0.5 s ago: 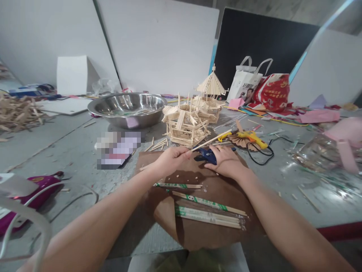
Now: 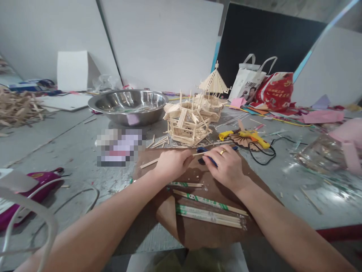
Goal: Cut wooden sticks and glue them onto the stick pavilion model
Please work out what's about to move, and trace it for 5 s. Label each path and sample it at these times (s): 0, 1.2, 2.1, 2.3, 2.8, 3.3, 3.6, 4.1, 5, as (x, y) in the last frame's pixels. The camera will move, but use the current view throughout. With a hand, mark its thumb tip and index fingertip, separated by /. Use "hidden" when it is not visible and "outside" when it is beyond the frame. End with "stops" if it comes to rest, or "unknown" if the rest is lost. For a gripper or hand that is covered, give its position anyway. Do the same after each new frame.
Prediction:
short wooden stick: hidden hidden hidden (175, 160) (180, 159) (180, 158) (189, 167) (189, 167) (193, 175)
left hand: (193, 158)/(187, 160) (197, 161)/(190, 164) (184, 157)/(182, 160) (176, 151)/(174, 154) (179, 156)/(180, 157) (186, 149)/(185, 153) (198, 161)/(195, 167) (200, 161)/(196, 163) (202, 169)/(201, 172)
right hand: (206, 159)/(206, 158) (204, 162)/(207, 166) (210, 155)/(205, 153) (210, 154)/(205, 150) (209, 156)/(205, 154) (206, 159)/(200, 156) (200, 167)/(199, 166) (213, 148)/(213, 137) (205, 159)/(203, 156)

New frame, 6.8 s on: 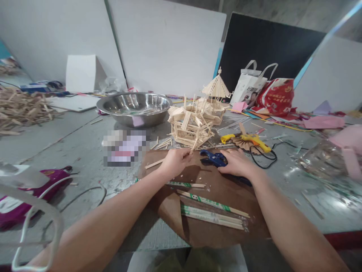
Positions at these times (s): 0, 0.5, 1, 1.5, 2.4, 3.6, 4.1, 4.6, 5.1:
blue cutting pliers: (217, 159) (212, 151) (209, 154) (207, 158) (209, 157) (207, 160) (206, 157) stops
wooden stick: (193, 148) (191, 146) (199, 149) (201, 151) (204, 151) (204, 153) (194, 145) stops
left hand: (191, 156)/(189, 163) (187, 152)/(186, 157) (192, 156)/(193, 157) (193, 159)/(191, 162) (197, 159)/(198, 160) (210, 165)/(204, 157) (202, 155)/(197, 149) (201, 153)/(195, 138) (192, 147)/(194, 148)
right hand: (219, 168)/(220, 156) (216, 160)/(218, 143) (214, 163)/(211, 149) (211, 166)/(209, 153) (213, 164)/(212, 156) (207, 167)/(206, 156) (209, 172)/(204, 156) (209, 169)/(208, 158) (211, 168)/(207, 155)

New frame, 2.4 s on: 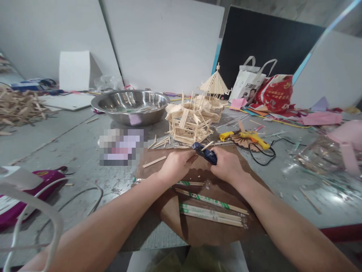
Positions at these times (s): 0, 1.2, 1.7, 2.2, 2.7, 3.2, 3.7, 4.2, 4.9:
wooden stick: (203, 149) (202, 151) (192, 143) (190, 142) (191, 143) (192, 144) stops
left hand: (195, 157)/(196, 158) (209, 163)/(202, 155) (200, 154)/(195, 148) (199, 151)/(193, 136) (190, 146)/(192, 146) (192, 146)/(191, 153) (193, 146)/(191, 154) (192, 147)/(194, 150) (192, 148)/(191, 156)
right hand: (212, 162)/(211, 154) (206, 166)/(205, 154) (208, 170)/(203, 154) (208, 167)/(207, 157) (210, 166)/(206, 153) (211, 165)/(206, 150) (211, 166)/(207, 153) stops

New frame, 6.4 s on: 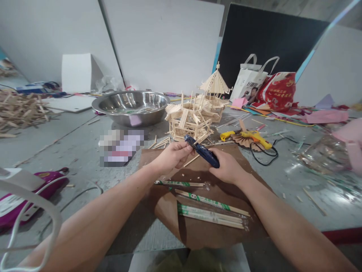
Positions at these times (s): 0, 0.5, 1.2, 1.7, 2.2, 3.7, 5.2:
blue cutting pliers: (205, 153) (204, 154) (205, 153) (205, 153) (206, 154) (215, 150) (214, 151)
wooden stick: (192, 146) (195, 145) (192, 145) (197, 144) (198, 145) (191, 145) (199, 156)
left hand: (193, 148)/(191, 155) (190, 150)/(189, 157) (193, 147)/(193, 154) (193, 149)/(190, 156) (191, 151)/(191, 157) (191, 149)/(188, 158) (197, 163)/(192, 167)
right hand: (212, 168)/(206, 153) (212, 169)/(207, 157) (211, 166)/(207, 155) (212, 168)/(205, 153) (213, 169)/(206, 157) (216, 159)/(219, 143) (203, 162)/(205, 165)

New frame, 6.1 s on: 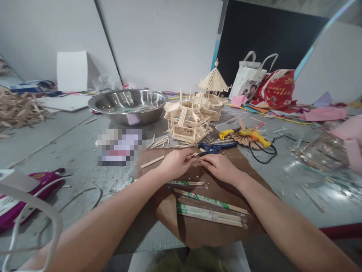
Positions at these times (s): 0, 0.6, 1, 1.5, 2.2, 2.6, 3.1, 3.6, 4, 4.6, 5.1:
wooden stick: (193, 156) (187, 155) (177, 159) stops
bunch of wrapped chopsticks: (211, 209) (211, 209) (211, 209) (211, 209) (212, 208) (202, 183) (193, 173) (173, 154) (143, 146) (134, 156) (134, 156)
green printed chopstick wrapper: (177, 182) (177, 182) (177, 182) (186, 176) (174, 170) (153, 169) (153, 169) (153, 169) (153, 169) (186, 161) (199, 147)
pair of wooden chopsticks: (184, 183) (184, 183) (184, 183) (190, 176) (182, 170) (157, 169) (157, 169) (157, 169) (157, 169) (191, 161) (207, 145)
left hand: (195, 160)/(192, 161) (190, 156)/(186, 160) (177, 149)/(176, 147) (194, 167)/(188, 168) (201, 210)/(202, 206) (193, 188)/(192, 188) (188, 176)/(188, 173) (171, 155)/(170, 157) (148, 145)/(145, 144) (186, 155)/(180, 159) (187, 153)/(180, 158)
right hand: (203, 162)/(198, 163) (204, 160)/(202, 160) (201, 168)/(200, 167) (201, 175)/(201, 176) (203, 172)/(204, 173) (206, 159)/(205, 162) (203, 180)/(197, 176) (206, 158)/(203, 148) (204, 164)/(203, 162) (206, 161)/(207, 163) (226, 137)/(222, 140)

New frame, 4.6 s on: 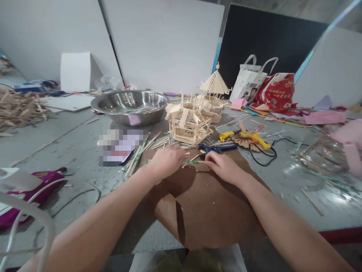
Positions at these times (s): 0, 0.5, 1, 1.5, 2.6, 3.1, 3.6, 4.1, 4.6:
short wooden stick: (193, 159) (193, 159) (193, 159) (193, 159) (193, 159) (193, 159) (193, 159) (187, 152) (187, 159)
green printed chopstick wrapper: (187, 162) (199, 149) (205, 151) (203, 154) (204, 155) (232, 245) (203, 248) hidden hidden
pair of wooden chopsticks: (192, 162) (208, 147) (215, 147) (219, 149) (231, 145) (226, 148) (219, 158) (212, 155) (211, 158)
left hand: (186, 156)/(180, 160) (188, 154)/(181, 160) (193, 157)/(187, 164) (197, 160)/(191, 167) (188, 156)/(186, 168) (211, 198)/(215, 209) (199, 189)/(195, 186) (190, 159)/(189, 163) (182, 162)/(178, 163)
right hand: (206, 163)/(207, 164) (226, 139)/(222, 141) (221, 144)/(214, 146) (208, 152)/(203, 155) (254, 137)/(249, 138) (242, 134)/(239, 137) (231, 136)/(228, 141) (230, 137)/(229, 140) (228, 139)/(225, 142)

